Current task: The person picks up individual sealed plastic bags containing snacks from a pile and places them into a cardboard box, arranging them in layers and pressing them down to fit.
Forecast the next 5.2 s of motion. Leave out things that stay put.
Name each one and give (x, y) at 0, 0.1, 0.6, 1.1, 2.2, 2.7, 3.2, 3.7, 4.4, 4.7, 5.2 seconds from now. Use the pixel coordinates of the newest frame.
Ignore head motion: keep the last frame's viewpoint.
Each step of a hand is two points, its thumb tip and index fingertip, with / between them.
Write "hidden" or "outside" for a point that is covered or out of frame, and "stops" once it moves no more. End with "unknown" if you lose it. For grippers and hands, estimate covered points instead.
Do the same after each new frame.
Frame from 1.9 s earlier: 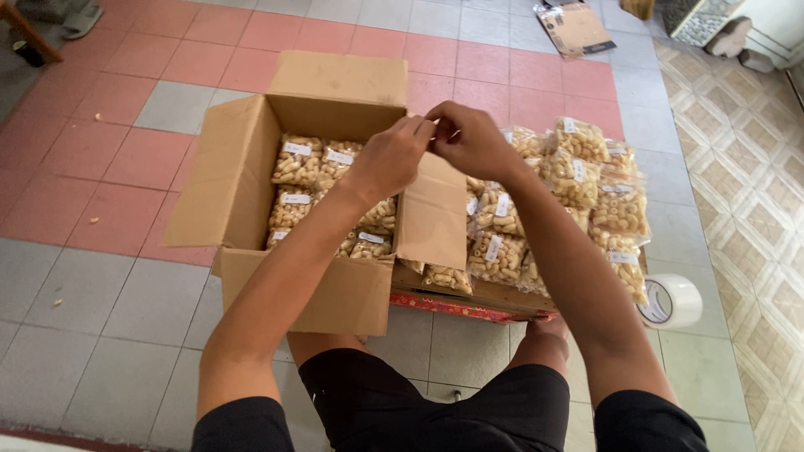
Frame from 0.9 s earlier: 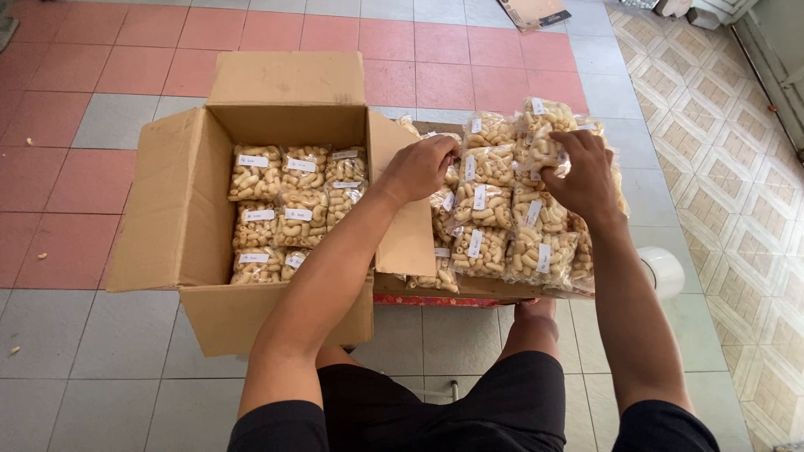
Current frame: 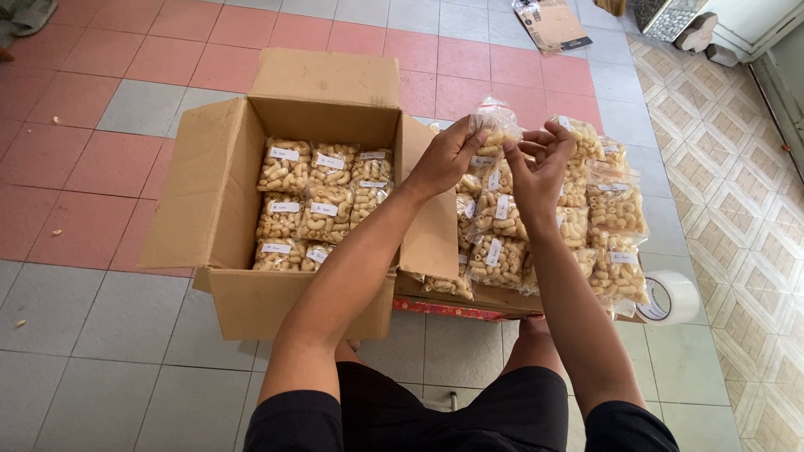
clear bag of snacks with white label: (494, 131) (498, 129) (504, 141) (498, 152) (484, 140) (496, 135) (498, 139) (499, 109) (280, 163) (272, 201) (276, 218)
left hand: (484, 135)/(494, 130) (485, 136)/(497, 125) (500, 163)/(496, 128) (496, 149)/(488, 133) (468, 119)/(474, 97) (486, 140)/(478, 113) (486, 155)/(481, 114) (471, 143)/(473, 89) (250, 170)/(254, 136) (240, 155)/(245, 132) (248, 162)/(254, 141)
right hand: (503, 144)/(543, 126) (501, 146)/(535, 122) (511, 137)/(556, 109) (518, 141)/(549, 115) (464, 163)/(515, 129) (494, 149)/(510, 132) (488, 155)/(519, 124) (505, 115)/(527, 80) (293, 173)/(271, 149) (272, 193)/(265, 174) (277, 202)/(275, 185)

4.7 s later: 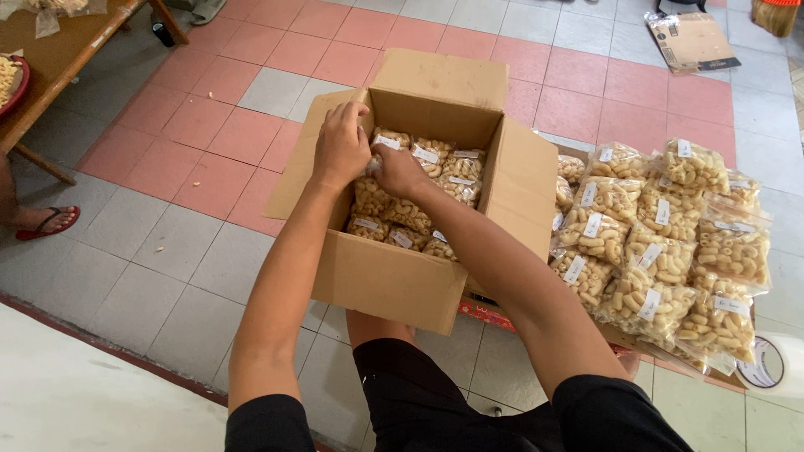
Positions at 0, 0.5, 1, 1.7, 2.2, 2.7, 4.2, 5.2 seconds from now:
clear bag of snacks with white label: (373, 176) (373, 192) (375, 177) (376, 184) (381, 184) (379, 189) (384, 182) (378, 188)
left hand: (357, 131)/(365, 112) (362, 139)/(371, 121) (377, 153)/(389, 150) (386, 148)/(374, 159) (395, 193)/(379, 172) (397, 189)/(378, 173) (395, 184)/(379, 172) (576, 179)/(576, 173)
right hand: (372, 171)/(369, 153) (375, 180)/(376, 164) (362, 189)/(367, 182) (391, 168)/(395, 155) (402, 159)/(402, 154) (401, 148)/(401, 147) (397, 137)/(398, 136) (697, 172)/(724, 122)

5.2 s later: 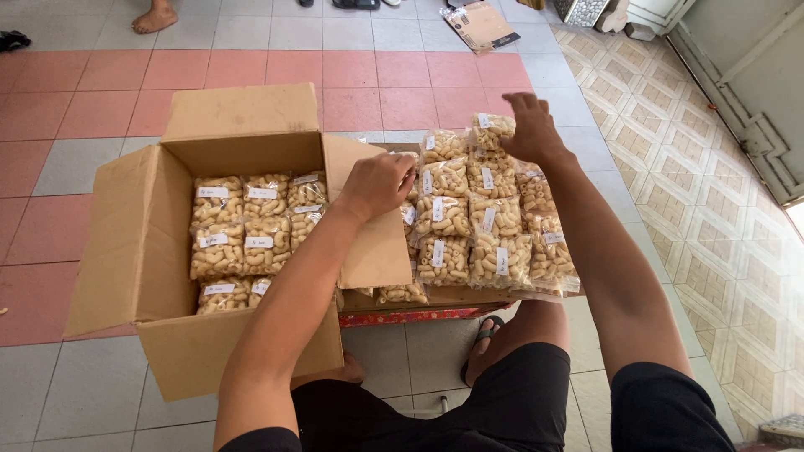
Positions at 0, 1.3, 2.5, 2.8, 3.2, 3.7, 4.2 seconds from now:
clear bag of snacks with white label: (495, 132) (424, 180) (419, 173) (412, 172) (400, 172) (402, 168) (416, 176)
left hand: (409, 179)/(407, 173) (401, 152)/(407, 152) (420, 166)/(404, 162) (407, 150)/(399, 147) (395, 149)/(394, 141) (381, 135)/(392, 138) (388, 142)/(392, 141)
right hand: (500, 141)/(503, 96) (436, 183)/(426, 151) (425, 152)/(433, 138) (426, 155)/(422, 152) (398, 206)/(399, 163) (415, 196)/(408, 153) (423, 198)/(411, 160)

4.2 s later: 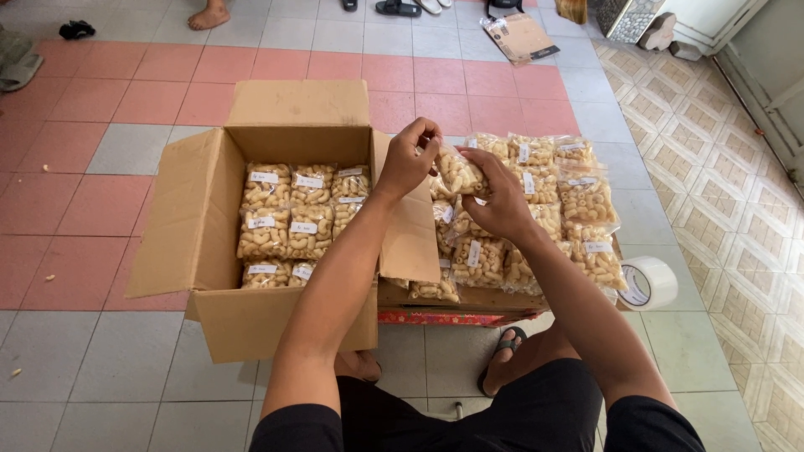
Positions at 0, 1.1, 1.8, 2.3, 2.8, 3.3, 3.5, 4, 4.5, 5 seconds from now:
clear bag of snacks with white label: (460, 172) (481, 155) (458, 133) (349, 142) (340, 258) (335, 268) (331, 267) (330, 256) (337, 264) (337, 264)
left hand: (437, 137)/(441, 137) (463, 175)/(465, 147) (452, 150)/(436, 114) (342, 156)/(316, 119) (327, 256)/(322, 257) (325, 263)/(330, 263) (317, 264)/(323, 262) (305, 258)/(306, 241) (301, 238)/(311, 219) (317, 232)/(321, 211)
right hand: (467, 194)/(461, 155) (475, 172)/(520, 114) (464, 153)/(475, 108) (359, 161)/(360, 127) (336, 258)/(348, 242) (351, 273)/(354, 261) (348, 261)/(348, 251) (344, 271)/(331, 233) (330, 249)/(331, 221) (338, 260)/(340, 222)

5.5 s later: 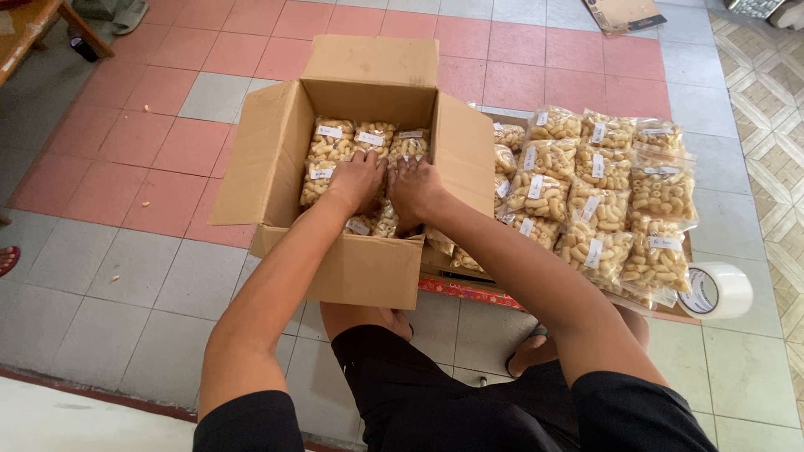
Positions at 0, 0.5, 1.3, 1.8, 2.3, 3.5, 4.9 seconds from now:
clear zip bag of snacks with white label: (662, 190) (662, 190) (662, 190) (683, 169) (538, 144) (520, 152) (534, 142)
left hand: (373, 178)/(383, 163) (374, 179)/(369, 166) (518, 147)/(522, 140) (520, 150)/(527, 143) (525, 125)/(520, 136) (527, 133)/(522, 138) (528, 155)/(528, 130)
right hand: (397, 238)/(391, 169) (379, 194)/(380, 142) (662, 176)/(713, 162) (689, 181)/(728, 163) (535, 171)/(562, 161) (550, 126)/(551, 125) (526, 151)/(545, 121)

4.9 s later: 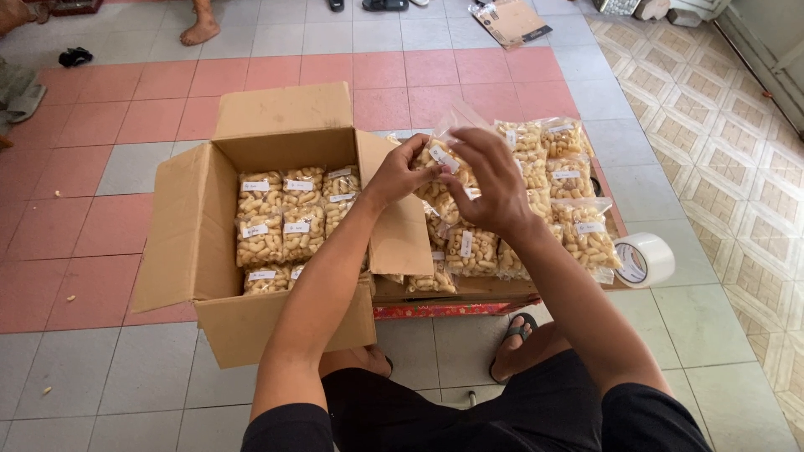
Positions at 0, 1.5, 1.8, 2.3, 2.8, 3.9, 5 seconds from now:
clear zip bag of snacks with white label: (448, 161) (447, 168) (446, 176) (441, 179) (436, 178) (438, 170) (450, 162)
left hand: (446, 173)/(441, 150) (445, 172)/(443, 152) (446, 161)/(442, 151) (439, 152)/(447, 154) (430, 142)/(439, 150) (420, 133)/(435, 133) (448, 171)/(445, 149)
right hand: (438, 173)/(447, 142) (483, 147)/(480, 148) (468, 156)/(474, 159) (457, 158)/(470, 162) (440, 177)/(448, 169) (471, 141)/(460, 141) (460, 146)/(472, 118)

